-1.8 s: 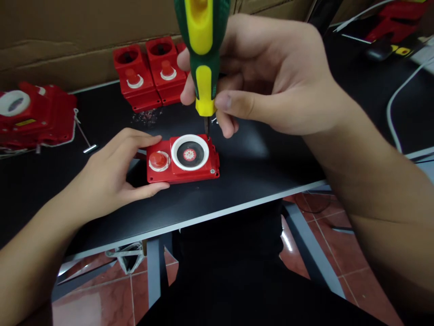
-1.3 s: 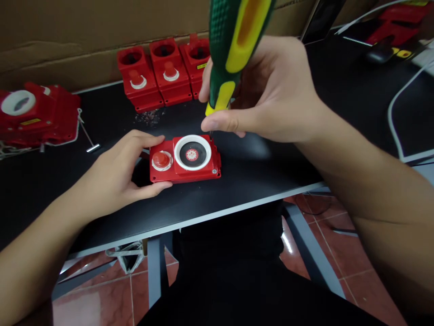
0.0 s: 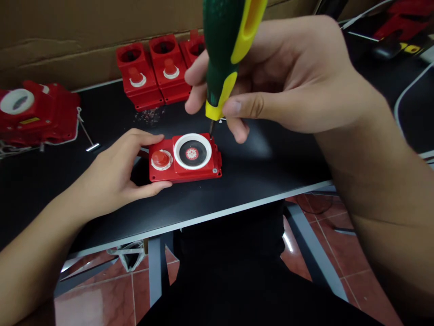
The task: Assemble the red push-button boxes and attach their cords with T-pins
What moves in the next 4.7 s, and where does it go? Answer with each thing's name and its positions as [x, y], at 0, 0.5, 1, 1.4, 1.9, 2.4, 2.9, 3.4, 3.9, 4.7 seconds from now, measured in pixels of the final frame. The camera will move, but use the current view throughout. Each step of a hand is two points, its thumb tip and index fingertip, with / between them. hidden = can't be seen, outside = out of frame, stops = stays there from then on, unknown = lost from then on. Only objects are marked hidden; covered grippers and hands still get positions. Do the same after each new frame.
green and yellow screwdriver: [224, 59] [228, 58] [215, 54] [224, 58] [223, 56] [224, 56] [232, 54] [219, 52] [218, 55] [225, 56]
right hand: [209, 121]/[192, 83] [197, 133]/[217, 90] [211, 116]/[185, 84] [200, 133]/[213, 92] [212, 115]/[183, 73] [204, 126]/[207, 98] [205, 123]/[191, 88] [201, 132]/[213, 97] [204, 121]/[199, 92] [194, 126]/[217, 91]

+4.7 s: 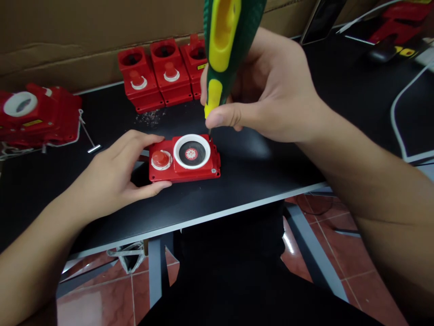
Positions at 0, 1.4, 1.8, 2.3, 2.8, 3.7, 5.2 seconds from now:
right hand: [193, 128]/[216, 95] [203, 121]/[195, 98] [192, 134]/[217, 96] [203, 120]/[197, 103] [193, 133]/[213, 95] [193, 139]/[217, 103] [194, 131]/[210, 103]

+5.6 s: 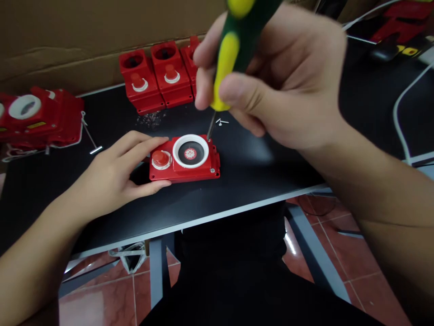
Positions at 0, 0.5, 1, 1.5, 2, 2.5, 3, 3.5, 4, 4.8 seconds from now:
red push-button box with white ring: [184, 159] [167, 144] [176, 155] [176, 157] [172, 154] stops
green and yellow screwdriver: [237, 45] [211, 117] [212, 114] [232, 90] [227, 111] [229, 103] [215, 158] [221, 59] [206, 160] [213, 162]
small silver screw: hidden hidden hidden hidden hidden [205, 132] [200, 148] [195, 162] stops
left hand: [165, 177]/[169, 140] [156, 168]/[148, 116] [145, 181]/[170, 169] [167, 173]/[162, 131] [168, 174]/[160, 135] [168, 174]/[163, 140] [169, 174]/[165, 141] [169, 175]/[160, 140] stops
right hand: [189, 118]/[201, 124] [188, 133]/[205, 145] [191, 130]/[210, 144] [216, 110]/[232, 107] [223, 130]/[235, 118] [209, 139]/[202, 139] [201, 162]/[195, 166] [195, 105]/[200, 112] [193, 159]/[187, 162] [202, 158]/[197, 166]

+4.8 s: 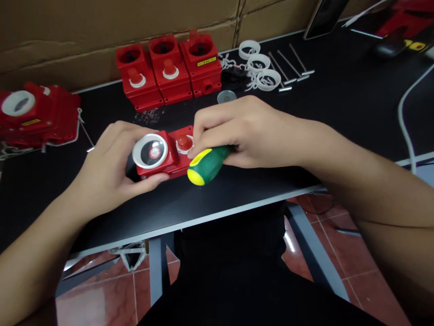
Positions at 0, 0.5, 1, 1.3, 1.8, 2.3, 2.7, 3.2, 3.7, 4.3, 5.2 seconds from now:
green and yellow screwdriver: [213, 161] [277, 57] [247, 58] [241, 67] [239, 72] [232, 80] [165, 83] [200, 68] [216, 59] [194, 61] [192, 68]
small silver screw: [194, 161] [194, 161] [194, 161] [201, 160] [201, 160] [202, 159] [205, 163] [203, 156] [206, 154] stops
left hand: [167, 176]/[158, 137] [168, 175]/[159, 138] [168, 175]/[160, 139] [169, 175]/[162, 139] [169, 175]/[161, 139] [170, 175]/[164, 133] [171, 179]/[166, 139] [172, 174]/[161, 128] [172, 177]/[161, 127] [172, 176]/[163, 129] [171, 173]/[163, 133]

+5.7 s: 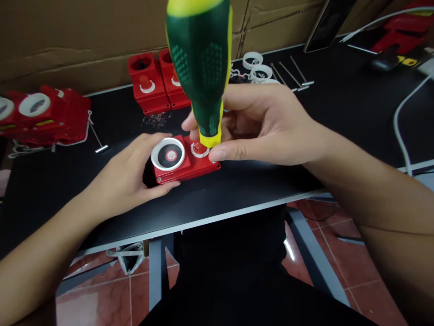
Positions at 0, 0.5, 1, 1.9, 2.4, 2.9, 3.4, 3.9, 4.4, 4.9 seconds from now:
green and yellow screwdriver: [217, 82] [226, 83] [209, 83] [221, 72] [229, 72] [227, 72] [236, 73] [245, 73] [237, 76] [230, 74]

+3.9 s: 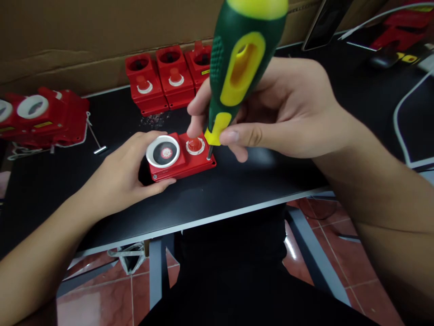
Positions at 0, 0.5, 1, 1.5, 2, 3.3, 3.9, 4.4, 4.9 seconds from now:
green and yellow screwdriver: [237, 71] [230, 75] [221, 72] [229, 77] [228, 69] [222, 72] [231, 71] [227, 79] [224, 72]
right hand: [207, 150]/[193, 116] [199, 168]/[218, 122] [215, 163]/[208, 132] [198, 171]/[215, 112] [210, 144]/[203, 123] [212, 165]/[213, 131] [209, 162]/[184, 125] [199, 164]/[213, 125] [215, 158]/[206, 133]

